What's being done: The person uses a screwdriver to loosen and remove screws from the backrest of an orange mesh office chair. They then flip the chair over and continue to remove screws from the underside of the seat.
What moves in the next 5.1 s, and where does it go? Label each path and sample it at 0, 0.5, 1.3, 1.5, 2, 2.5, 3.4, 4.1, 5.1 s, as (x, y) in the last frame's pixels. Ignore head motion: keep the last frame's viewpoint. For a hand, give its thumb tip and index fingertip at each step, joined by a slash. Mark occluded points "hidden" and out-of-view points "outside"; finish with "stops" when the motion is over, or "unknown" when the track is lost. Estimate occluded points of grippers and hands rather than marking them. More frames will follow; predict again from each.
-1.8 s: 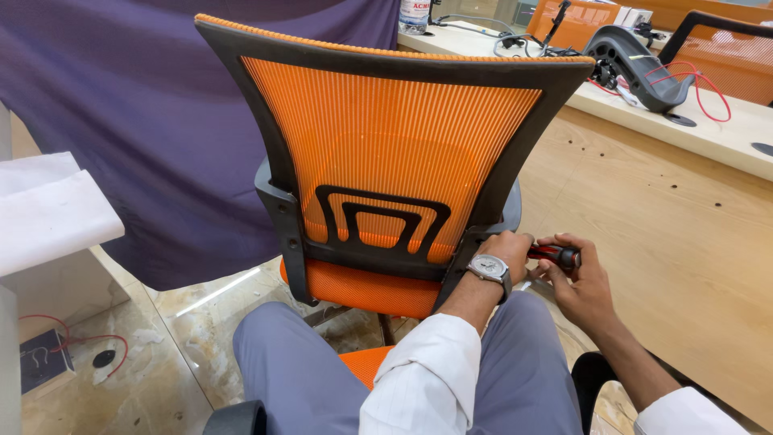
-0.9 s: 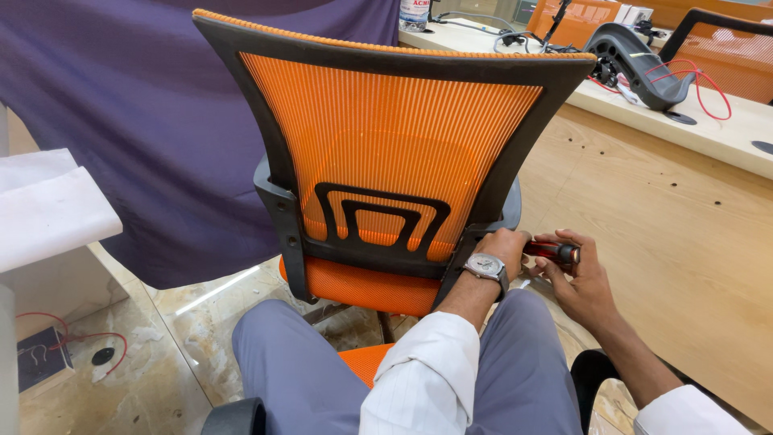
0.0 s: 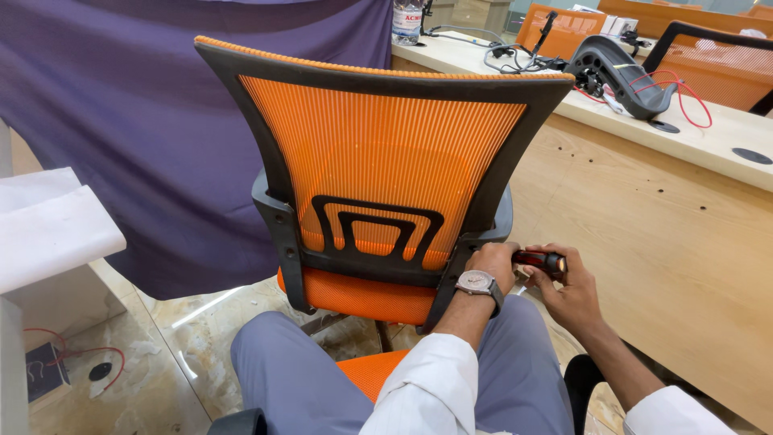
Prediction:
red and black screwdriver: (537, 259) (547, 254) (533, 243) (534, 249) (527, 248) (533, 264) (534, 264) (532, 270) (533, 255)
left hand: (513, 263)/(515, 257) (531, 268)/(528, 251) (523, 254)/(529, 237) (525, 263)/(525, 245) (513, 261)/(514, 242) (527, 270)/(528, 251) (526, 269)/(529, 255) (527, 278)/(525, 262) (528, 260)/(521, 241)
right hand: (531, 269)/(544, 248) (531, 260)/(549, 243) (529, 253)/(536, 233) (524, 259)/(533, 241) (527, 260)/(531, 234) (532, 284)/(528, 263) (535, 277)/(536, 257) (544, 291)/(531, 271) (546, 269)/(531, 246)

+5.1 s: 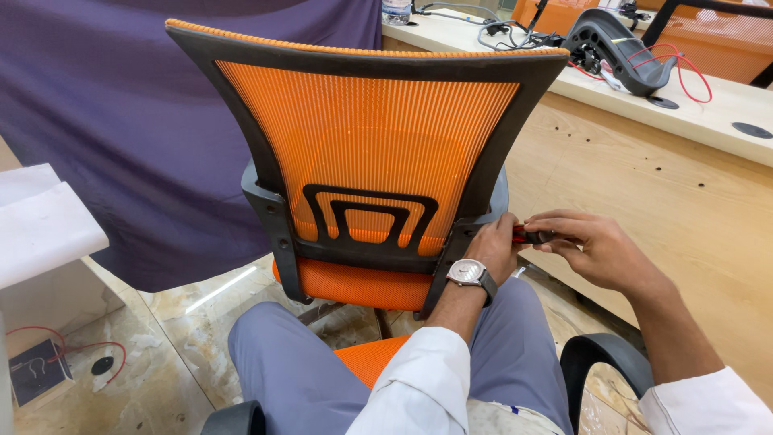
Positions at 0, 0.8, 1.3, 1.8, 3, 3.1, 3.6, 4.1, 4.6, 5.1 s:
right hand: (539, 248)/(524, 226) (533, 248)/(539, 231) (529, 238)/(535, 227) (538, 245)/(544, 220) (539, 249)/(547, 227) (545, 250)/(538, 223) (539, 247)/(534, 219) (544, 244)/(540, 217) (543, 247)/(532, 227) (547, 239)/(536, 218)

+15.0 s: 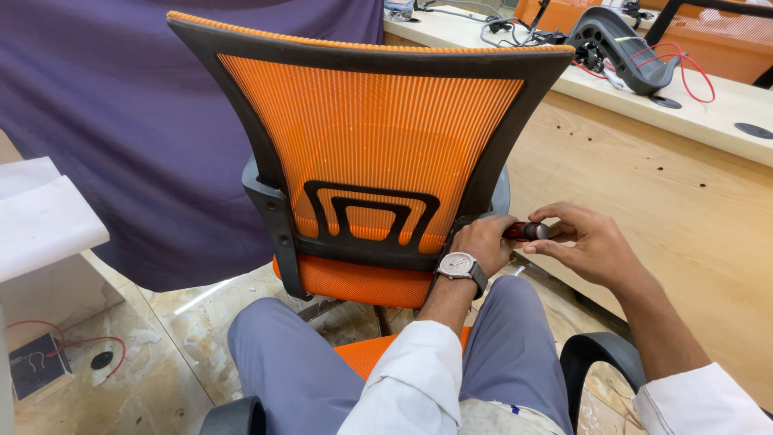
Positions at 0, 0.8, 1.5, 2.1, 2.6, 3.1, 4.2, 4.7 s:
right hand: (531, 247)/(533, 222) (534, 248)/(543, 224) (530, 237)/(522, 219) (531, 234)/(534, 209) (528, 239)/(531, 214) (528, 251)/(532, 227) (522, 230)/(533, 211) (535, 231)/(534, 206)

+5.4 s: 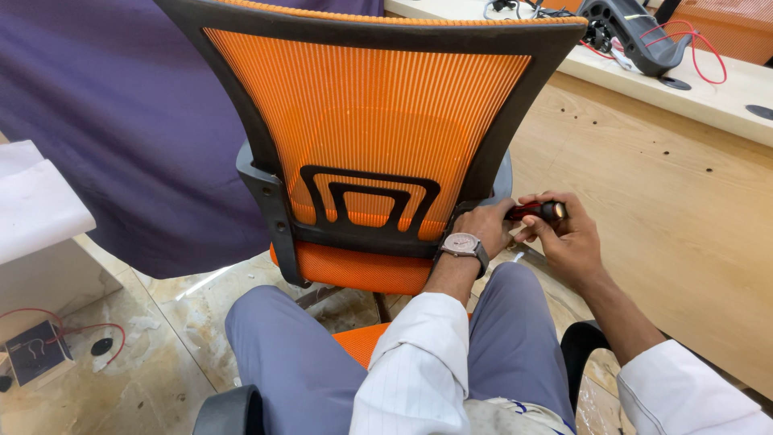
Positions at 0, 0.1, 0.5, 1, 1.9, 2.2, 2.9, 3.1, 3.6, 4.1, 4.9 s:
left hand: (518, 225)/(514, 207) (518, 224)/(514, 211) (514, 216)/(512, 212) (512, 224)/(507, 217) (502, 224)/(514, 204) (503, 226)/(514, 207) (508, 223)/(510, 203) (515, 226)/(511, 207) (512, 224)/(511, 215) (504, 228)/(509, 214) (516, 222)/(516, 206)
right hand: (529, 219)/(538, 200) (533, 216)/(546, 200) (535, 211)/(555, 197) (535, 218)/(550, 194) (528, 226)/(529, 202) (535, 233)/(524, 206) (540, 219)/(556, 187) (537, 216)/(547, 199) (538, 225)/(538, 200) (535, 238)/(534, 210) (535, 221)/(541, 201)

